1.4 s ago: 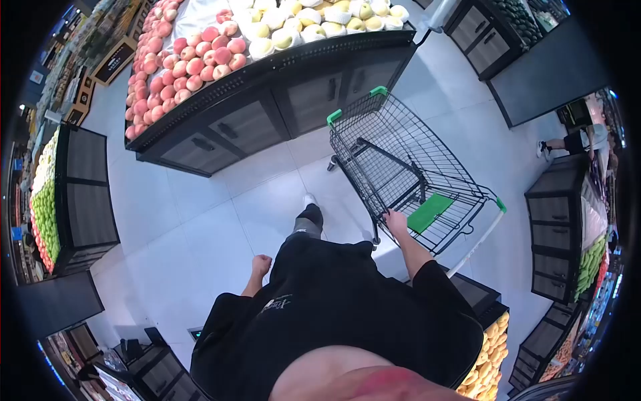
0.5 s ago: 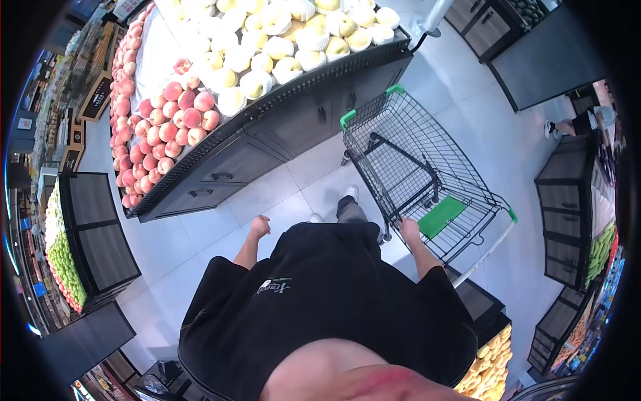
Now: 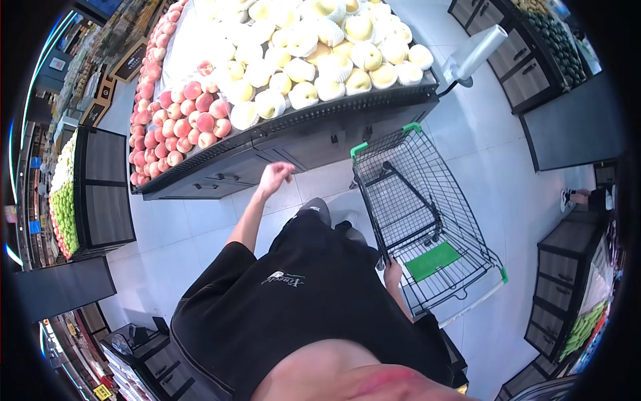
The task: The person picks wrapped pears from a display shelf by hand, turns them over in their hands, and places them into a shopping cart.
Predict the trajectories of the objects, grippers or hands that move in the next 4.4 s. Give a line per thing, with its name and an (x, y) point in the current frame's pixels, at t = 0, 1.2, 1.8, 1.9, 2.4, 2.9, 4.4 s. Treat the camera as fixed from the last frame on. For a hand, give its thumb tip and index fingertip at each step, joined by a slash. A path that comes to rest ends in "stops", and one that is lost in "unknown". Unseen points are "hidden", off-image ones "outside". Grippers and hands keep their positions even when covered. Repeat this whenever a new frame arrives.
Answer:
yellow pear in white foam net: hidden (298, 31) (289, 41) (297, 42) (365, 79) (387, 90) (432, 193)
left hand: (290, 168)/(294, 170) (302, 41)/(295, 23) (275, 40)/(292, 38) (297, 48)/(291, 35) (326, 63)/(330, 43) (372, 101)/(376, 70) (409, 216)/(440, 195)
right hand: (387, 262)/(388, 255) (353, 197)/(359, 198) (353, 90)/(351, 89) (338, 72)/(339, 72) (396, 80)/(365, 58) (378, 99)/(409, 80) (458, 207)/(434, 174)

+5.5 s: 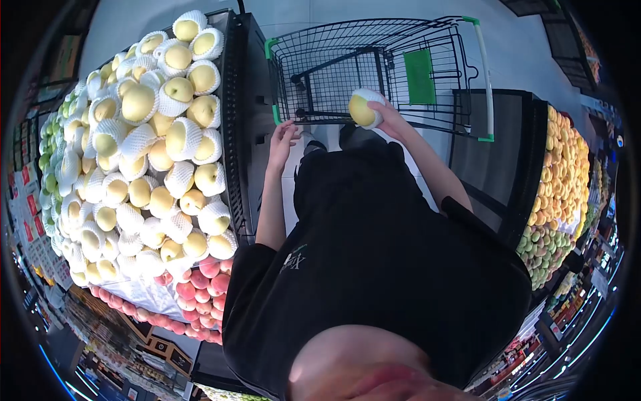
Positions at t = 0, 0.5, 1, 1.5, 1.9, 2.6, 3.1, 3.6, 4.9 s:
yellow pear in white foam net: (367, 108) (390, 94) (383, 98) (381, 103) hidden hidden hidden hidden hidden
yellow pear in white foam net: (108, 141) (108, 141) (108, 141) (108, 141) (108, 141) (108, 141) (108, 141) (107, 136) (199, 231)
left hand: (292, 127)/(292, 122) (288, 188)/(288, 190) (312, 203)/(313, 208) (320, 197)/(319, 204) (303, 190)/(306, 195) (265, 192)/(268, 188) (115, 181)/(98, 184) (123, 132)/(93, 133) (210, 254)/(186, 225)
right hand: (369, 103)/(365, 93) (385, 91)/(389, 85) (381, 98)/(388, 92) (381, 106)/(386, 100) (382, 101)/(388, 93) (344, 112)/(346, 107) (363, 118)/(365, 112) (376, 129)/(378, 114) (257, 169)/(248, 165)

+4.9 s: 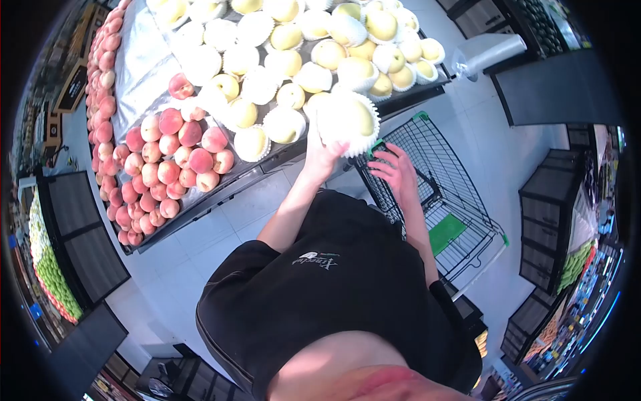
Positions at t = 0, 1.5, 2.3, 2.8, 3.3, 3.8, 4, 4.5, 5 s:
yellow pear in white foam net: (348, 121) (444, 212) (413, 212) (412, 217) (412, 217) (412, 217) hidden hidden hidden
yellow pear in white foam net: (286, 36) (286, 36) (286, 36) (286, 36) (286, 36) (286, 36) (286, 36) (288, 36) (269, 50)
yellow pear in white foam net: (347, 30) (347, 30) (347, 30) (347, 30) (347, 30) (347, 30) (347, 30) (345, 27) (366, 22)
left hand: (348, 141)/(338, 104) (431, 230)/(437, 215) (306, 255)/(300, 253) (323, 227)/(317, 229) (308, 198)/(306, 197) (320, 93)/(319, 76) (290, 66)/(300, 45) (292, 68)/(304, 47) (286, 57)/(269, 31)
right hand: (400, 157)/(387, 146) (452, 213)/(450, 210) (412, 214)/(419, 206) (408, 209)/(411, 207) (396, 206)/(397, 207) (375, 78)/(379, 63) (342, 44)/(348, 21) (335, 43)/(341, 19) (366, 23)/(367, 11)

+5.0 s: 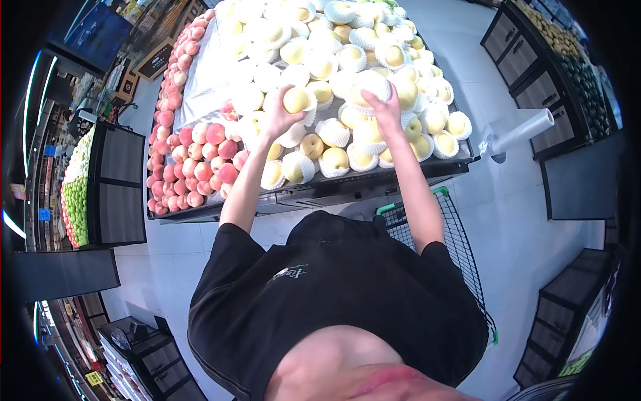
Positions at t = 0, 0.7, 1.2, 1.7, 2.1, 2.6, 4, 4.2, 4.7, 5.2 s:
yellow pear in white foam net: (298, 101) (282, 145) (292, 167) (323, 212) (390, 313) (401, 352) (428, 274) stops
yellow pear in white foam net: (370, 90) (332, 139) (342, 178) (375, 244) (409, 342) (407, 357) (435, 312) (444, 287) (446, 275) (444, 273)
left hand: (304, 112)/(295, 86) (274, 161)/(262, 125) (270, 168)/(289, 157) (308, 228)/(322, 196) (387, 334)/(396, 309) (392, 370)/(415, 354) (432, 278)/(436, 268) (432, 278)/(433, 266) (433, 286)/(432, 272) (429, 287)/(432, 277)
right hand: (364, 92)/(374, 79) (354, 132)/(322, 129) (350, 175)/(345, 163) (384, 257)/(382, 231) (418, 356)/(420, 337) (410, 371)/(415, 352) (442, 314)/(441, 312) (447, 284)/(449, 290) (443, 272)/(450, 279) (440, 271)/(449, 275)

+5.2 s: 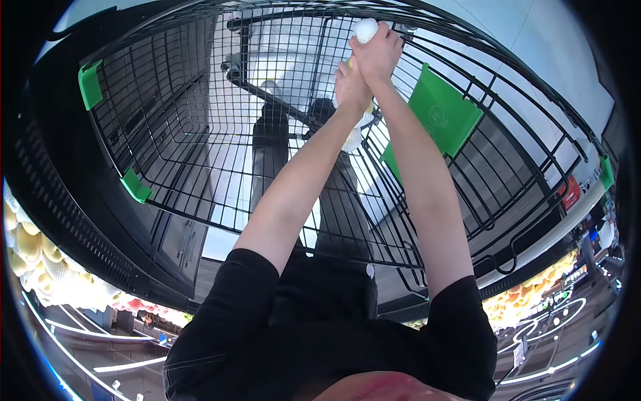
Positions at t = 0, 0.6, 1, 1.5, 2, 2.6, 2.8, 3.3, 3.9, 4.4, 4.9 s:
yellow pear in white foam net: (352, 68) (363, 74) stops
yellow pear in white foam net: (368, 32) (377, 42) stops
left hand: (371, 82)/(357, 60) (361, 98)/(349, 67) (342, 75)/(338, 81) (372, 76)/(341, 65) (370, 86)/(352, 57) (187, 262)/(207, 257) (220, 271)/(224, 262) (229, 274)/(234, 271) (252, 262)/(257, 256) (214, 264)/(217, 256) (220, 268)/(223, 262)
right hand: (354, 39)/(382, 25) (365, 66)/(395, 48) (359, 86)/(382, 68) (360, 87)/(378, 70) (357, 92)/(374, 77) (342, 160)/(343, 149) (347, 188)/(352, 190) (280, 195)/(293, 177) (157, 241)/(162, 233) unknown

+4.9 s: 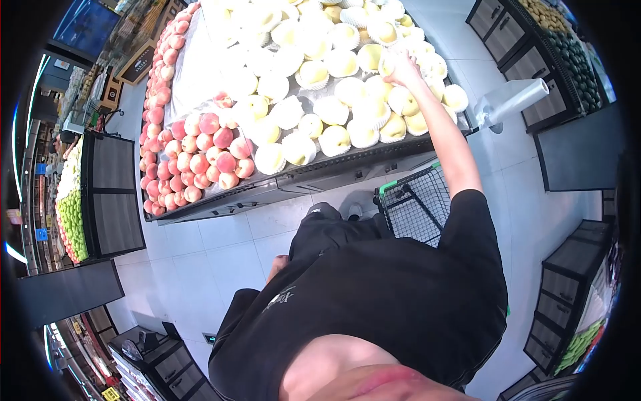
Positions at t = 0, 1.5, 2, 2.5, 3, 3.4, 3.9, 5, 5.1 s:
yellow pear in white foam net: hidden (267, 18) (250, 10) (248, 138) (256, 144) (250, 153) (293, 143) (449, 322) (450, 316)
large yellow pear in loose foam netting: (394, 63) (394, 62) (396, 60) (397, 62) (399, 58) (393, 70) (394, 160) (443, 333) (443, 331)
left hand: (285, 254)/(288, 255) (265, 31)/(276, 2) (262, 21)/outside (234, 145)/(245, 129) (241, 154)/(255, 135) (235, 158)/(254, 140) (272, 142)/(300, 132) (435, 335)/(467, 309) (436, 328)/(467, 305)
right hand: (387, 81)/(392, 49) (384, 81)/(393, 51) (384, 79)/(393, 51) (380, 76)/(393, 53) (383, 71)/(400, 49) (411, 69)/(402, 58) (429, 171)/(408, 135) (453, 349)/(462, 327) (450, 348)/(458, 326)

